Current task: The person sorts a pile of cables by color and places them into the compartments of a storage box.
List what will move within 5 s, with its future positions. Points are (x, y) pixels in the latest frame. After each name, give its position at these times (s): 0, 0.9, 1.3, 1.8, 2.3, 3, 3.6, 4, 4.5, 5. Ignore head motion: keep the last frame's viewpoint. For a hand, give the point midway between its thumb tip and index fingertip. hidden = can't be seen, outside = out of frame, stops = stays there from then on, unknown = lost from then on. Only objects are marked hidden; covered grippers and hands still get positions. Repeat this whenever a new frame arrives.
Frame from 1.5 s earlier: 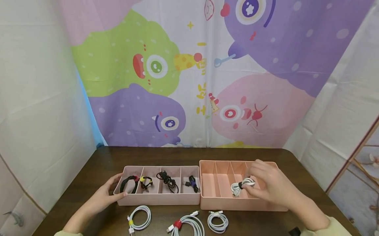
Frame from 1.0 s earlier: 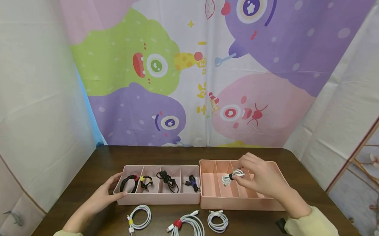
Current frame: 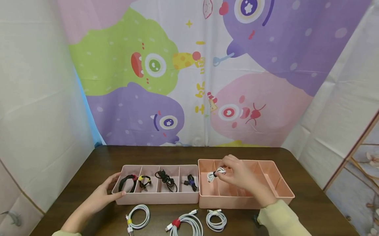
white cable with black tie: (216, 174) (214, 180) (210, 183) (203, 179) stops
right hand: (214, 169) (209, 174) (209, 174) (210, 171) (212, 172) (215, 177) (219, 185) (220, 191) (221, 204) (220, 211)

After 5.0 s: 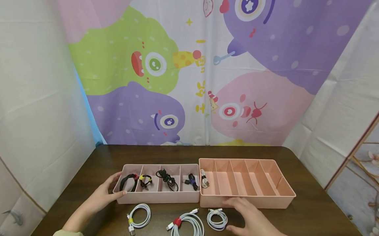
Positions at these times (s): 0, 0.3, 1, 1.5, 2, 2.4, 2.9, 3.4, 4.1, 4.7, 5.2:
small coiled white cable: (217, 220) (217, 220) (218, 220) (222, 222) (222, 223) (223, 224) (224, 221) (226, 216) (229, 206) (232, 190) (232, 182)
right hand: (221, 211) (221, 213) (223, 218) (227, 220) (225, 219) (225, 218) (225, 214) (227, 209) (231, 198) (234, 185) (233, 178)

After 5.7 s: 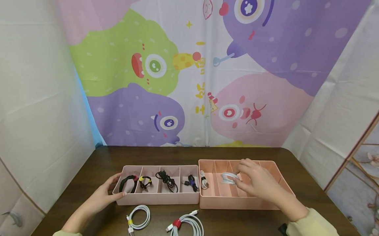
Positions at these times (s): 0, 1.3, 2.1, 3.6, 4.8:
small coiled white cable: (230, 178) (225, 180) (223, 182) (226, 186) (226, 186)
right hand: (231, 175) (225, 176) (222, 177) (221, 172) (212, 184)

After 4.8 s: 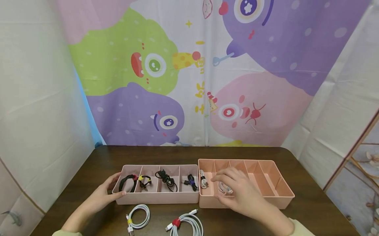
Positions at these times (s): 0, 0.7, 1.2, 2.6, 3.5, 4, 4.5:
white cable with red tie: (186, 224) (186, 224) (186, 224) (183, 224) (183, 224) (186, 227) (196, 229)
right hand: (211, 184) (200, 203) (195, 219) (193, 233) (193, 229) (193, 221) (196, 214)

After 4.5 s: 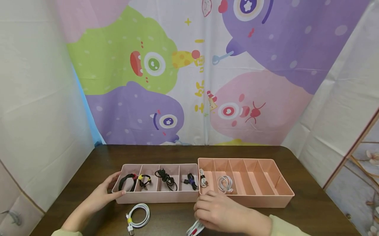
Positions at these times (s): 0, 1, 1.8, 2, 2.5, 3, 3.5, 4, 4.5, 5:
white cable with red tie: (196, 228) (200, 220) (206, 206) (208, 201) (214, 192) (220, 183) (230, 175) (238, 169) (243, 168) (246, 172)
right hand: (195, 213) (202, 203) (210, 189) (213, 186) (220, 179) (230, 170) (237, 164) (245, 160) (247, 159) (248, 162)

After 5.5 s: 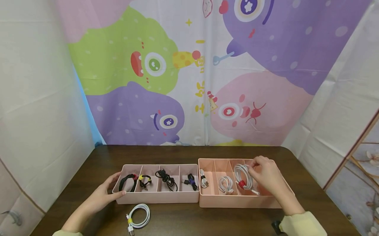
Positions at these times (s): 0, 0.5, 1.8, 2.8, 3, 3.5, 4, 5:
right hand: (246, 165) (244, 168) (241, 165) (232, 164) (229, 165) (221, 168) (203, 171) (164, 192)

